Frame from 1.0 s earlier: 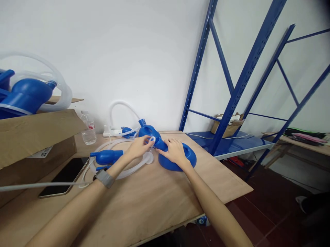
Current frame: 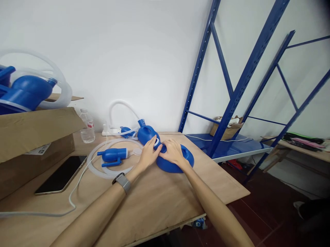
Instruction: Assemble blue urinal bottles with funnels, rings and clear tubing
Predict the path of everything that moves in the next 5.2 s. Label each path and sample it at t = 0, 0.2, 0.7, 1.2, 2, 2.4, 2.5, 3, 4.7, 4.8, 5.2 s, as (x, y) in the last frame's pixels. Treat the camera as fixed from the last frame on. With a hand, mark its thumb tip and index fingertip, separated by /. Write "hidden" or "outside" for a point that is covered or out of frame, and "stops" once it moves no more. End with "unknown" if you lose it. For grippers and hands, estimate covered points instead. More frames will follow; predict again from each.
blue funnel with handle: (113, 156) (113, 156) (113, 156) (113, 156) (113, 156) (113, 156) (113, 156) (106, 159) (98, 157) (99, 159) (100, 163)
translucent lid with strap: (137, 152) (137, 152) (137, 152) (137, 152) (137, 152) (137, 152) (137, 152) (137, 152) (127, 142) (127, 147) (122, 151)
left hand: (161, 144)/(159, 136) (159, 139)/(159, 137) (156, 139)/(158, 140) (158, 139)/(158, 139) (148, 144)/(146, 143) (139, 143)/(139, 141) (137, 143)/(137, 140) (126, 147)/(129, 145) (115, 143)/(114, 141) (120, 149)/(120, 143) (127, 159)/(127, 139)
right hand: (159, 150)/(162, 146) (162, 143)/(162, 144) (160, 141)/(163, 144) (162, 140)/(162, 142) (163, 140)/(163, 143) (162, 139)/(163, 144) (162, 140)/(163, 144) (163, 141)/(162, 143) (134, 138)/(133, 138) (132, 138)/(130, 140) (127, 139)/(126, 137)

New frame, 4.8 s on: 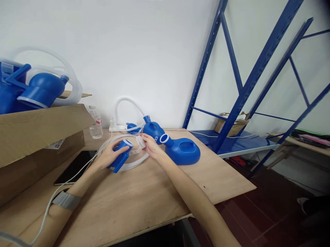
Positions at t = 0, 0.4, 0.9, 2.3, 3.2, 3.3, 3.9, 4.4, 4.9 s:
blue funnel with handle: (121, 152) (130, 155) (134, 155) (124, 148) (126, 150) (126, 151) (127, 151) stops
translucent lid with strap: (140, 142) (136, 146) (138, 148) (120, 139) (123, 143) (122, 142) (122, 143) stops
left hand: (130, 144)/(128, 139) (137, 153)/(136, 135) (140, 154)/(138, 140) (132, 142)/(114, 132) (132, 145)/(113, 130) (131, 144)/(112, 129) (131, 144)/(120, 133) (132, 146)/(122, 135) (132, 147)/(121, 133)
right hand: (140, 134)/(138, 136) (135, 135)/(134, 133) (132, 136)/(129, 136) (136, 141)/(130, 151) (131, 153)/(127, 163) (131, 158)/(127, 162) (137, 143)/(126, 155) (135, 145)/(126, 159) (134, 151)/(127, 163)

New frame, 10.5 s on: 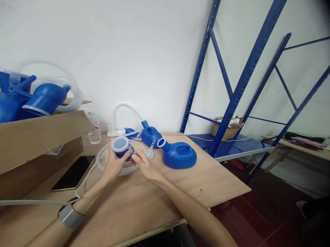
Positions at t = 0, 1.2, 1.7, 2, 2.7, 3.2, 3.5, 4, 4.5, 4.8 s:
blue funnel with handle: (123, 150) (128, 151) (132, 148) stops
translucent lid with strap: (120, 143) (118, 151) (123, 152) hidden hidden hidden hidden hidden hidden hidden
clear tubing with cap: (126, 172) (126, 172) (134, 170) (130, 174) (137, 169) (136, 166) (136, 163) (139, 167) stops
left hand: (131, 148)/(121, 142) (123, 152)/(117, 149) (139, 161)/(139, 153) (138, 150)/(139, 146) (154, 144)/(156, 144) (155, 144)/(156, 145) (162, 148)/(161, 136) (165, 151)/(166, 145) stops
right hand: (132, 154)/(131, 160) (136, 156)/(137, 152) (139, 151)/(135, 147) (163, 144)/(162, 132) (166, 157)/(168, 145) (166, 157)/(167, 146) (166, 157)/(168, 144) (166, 157)/(167, 144) (168, 157)/(167, 145) (167, 157)/(166, 147)

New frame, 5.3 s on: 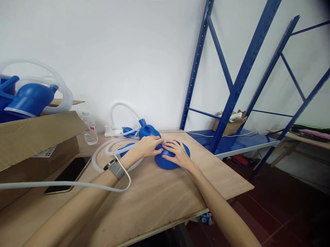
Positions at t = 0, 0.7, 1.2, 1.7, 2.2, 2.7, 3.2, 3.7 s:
large blue urinal bottle: (172, 155) (172, 156) (172, 156) (172, 156) (172, 155) (180, 150) (179, 147) (169, 147)
blue funnel with handle: (126, 148) (126, 148) (126, 148) (126, 148) (126, 148) (127, 149) (128, 150) (117, 152)
translucent lid with strap: hidden hidden hidden hidden hidden hidden (118, 154) (106, 151)
clear tubing with cap: (130, 168) (103, 169) (102, 170) (101, 170) (102, 170) (129, 166) (126, 169) (123, 169)
left hand: (162, 148)/(162, 144) (162, 141)/(159, 142) (162, 141)/(159, 143) (160, 141)/(159, 144) (158, 141)/(157, 144) (141, 138)/(141, 136) (123, 157)/(116, 143) (112, 150)/(107, 146)
right hand: (162, 156)/(160, 147) (162, 156)/(160, 147) (162, 155)/(160, 147) (162, 156)/(160, 147) (161, 156)/(160, 147) (169, 148)/(170, 141) (169, 144)/(170, 137) (144, 155)/(148, 136)

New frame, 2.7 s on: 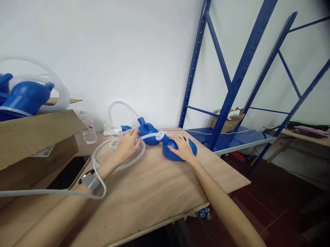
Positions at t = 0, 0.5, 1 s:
large blue urinal bottle: (179, 148) (178, 145) (168, 145)
blue funnel with handle: (127, 148) (127, 149) (117, 151)
translucent lid with strap: hidden (118, 153) (105, 150)
clear tubing with cap: (129, 164) (125, 167) (122, 167)
left hand: (140, 136)/(140, 135) (122, 156)/(115, 142) (111, 149)/(106, 145)
right hand: (169, 146)/(169, 140) (169, 142)/(170, 135) (143, 153)/(147, 134)

